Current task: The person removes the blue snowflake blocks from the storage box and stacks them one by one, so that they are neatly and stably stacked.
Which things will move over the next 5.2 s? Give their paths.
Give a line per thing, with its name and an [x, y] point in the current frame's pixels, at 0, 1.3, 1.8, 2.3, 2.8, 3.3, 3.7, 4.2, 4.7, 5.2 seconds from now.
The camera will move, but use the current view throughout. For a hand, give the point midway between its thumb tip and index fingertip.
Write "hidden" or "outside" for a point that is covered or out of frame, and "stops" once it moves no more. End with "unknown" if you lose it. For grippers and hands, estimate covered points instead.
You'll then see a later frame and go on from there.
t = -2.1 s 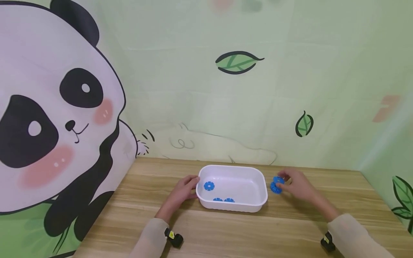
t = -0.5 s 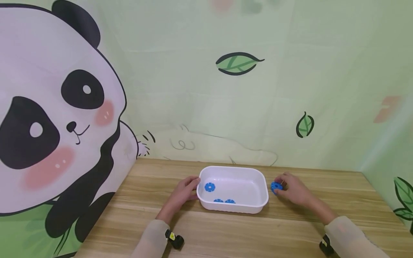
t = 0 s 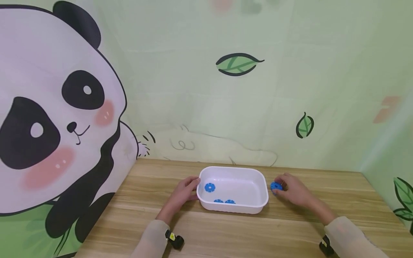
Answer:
blue snowflake block: [210, 188] [210, 188] [210, 188] [210, 188] [210, 188] [210, 188] [210, 187] [211, 187] [212, 187] [219, 176]
right hand: [265, 182] [264, 181] [265, 179] [247, 172] [216, 175] [209, 179] [206, 182] [208, 183] [207, 183] [215, 175]

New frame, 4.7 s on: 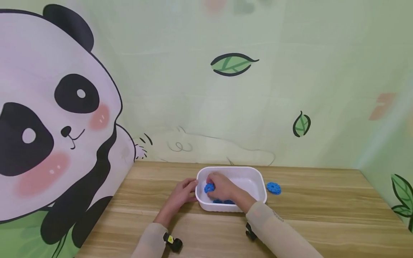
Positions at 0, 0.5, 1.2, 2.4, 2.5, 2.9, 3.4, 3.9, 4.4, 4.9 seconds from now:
blue snowflake block: [210, 188] [217, 177] [270, 169] [273, 185] stops
right hand: [205, 184] [212, 175] [260, 167] [264, 181] [263, 181] [261, 182] [264, 181] [266, 182] [264, 181] [248, 174]

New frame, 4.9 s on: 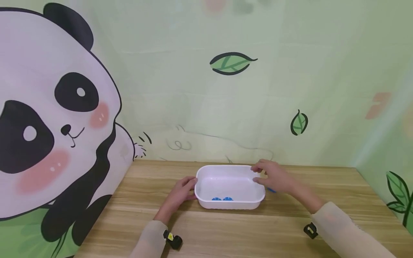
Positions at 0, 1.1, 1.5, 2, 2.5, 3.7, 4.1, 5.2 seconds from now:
blue snowflake block: [228, 199] [228, 199] [225, 197] [227, 192] [230, 191] [273, 180] stops
right hand: [247, 172] [227, 191] [221, 191] [222, 188] [225, 187] [262, 177] stops

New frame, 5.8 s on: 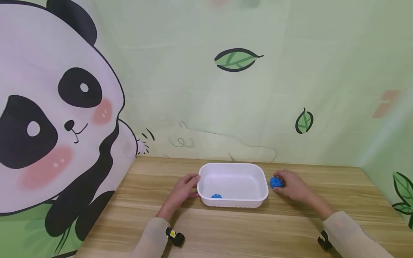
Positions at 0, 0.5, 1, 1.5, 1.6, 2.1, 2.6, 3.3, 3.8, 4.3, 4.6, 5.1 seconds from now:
blue snowflake block: [217, 197] [217, 197] [217, 197] [217, 197] [217, 197] [215, 195] [217, 191] [219, 190] [230, 179] [272, 170] [273, 176] [275, 178]
right hand: [265, 178] [254, 167] [227, 182] [215, 189] [215, 190] [211, 189] [212, 187] [213, 187] [224, 177] [262, 168] [263, 173] [264, 174]

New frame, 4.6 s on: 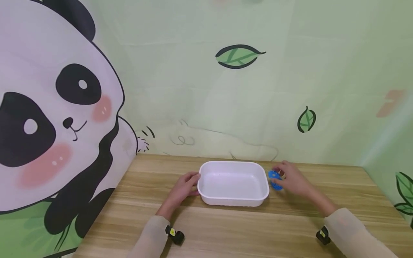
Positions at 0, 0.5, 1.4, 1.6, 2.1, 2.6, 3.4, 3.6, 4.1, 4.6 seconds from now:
right hand: [264, 172] [265, 173] [266, 175] [266, 175] [264, 177] [264, 179] stops

